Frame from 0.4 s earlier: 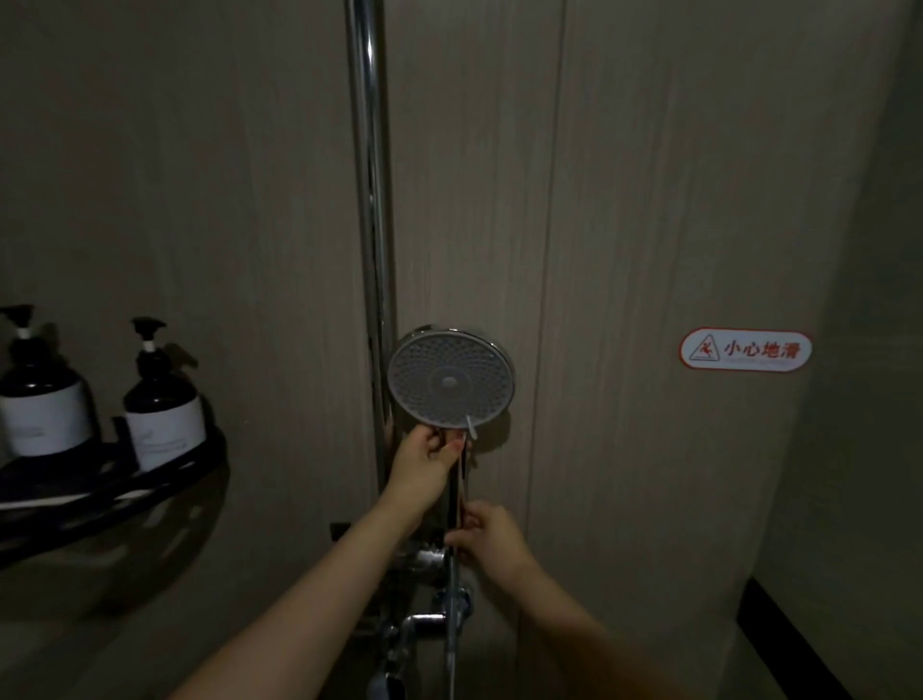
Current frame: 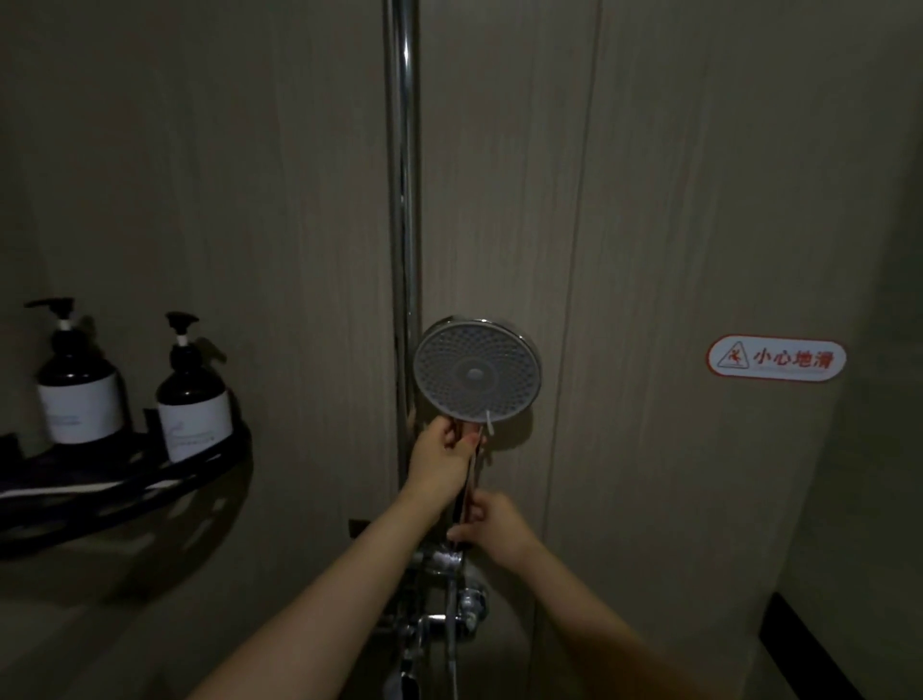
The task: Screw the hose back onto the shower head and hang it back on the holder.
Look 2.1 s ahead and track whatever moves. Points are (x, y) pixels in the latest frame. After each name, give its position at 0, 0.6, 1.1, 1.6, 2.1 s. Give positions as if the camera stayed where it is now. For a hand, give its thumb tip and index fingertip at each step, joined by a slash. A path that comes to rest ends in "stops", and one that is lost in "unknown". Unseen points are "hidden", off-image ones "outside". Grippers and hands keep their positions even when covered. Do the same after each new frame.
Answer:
round chrome handheld shower head: (476, 385) (467, 394) (468, 417) (466, 419) (457, 415)
left hand: (470, 434)/(472, 423) (471, 441)/(479, 433) (471, 463)/(482, 461) (465, 472)/(474, 472) (460, 475)/(454, 472)
right hand: (451, 542)/(447, 517) (434, 549)/(430, 532) (423, 566)/(432, 528) (453, 552)/(446, 548) (506, 485)/(502, 495)

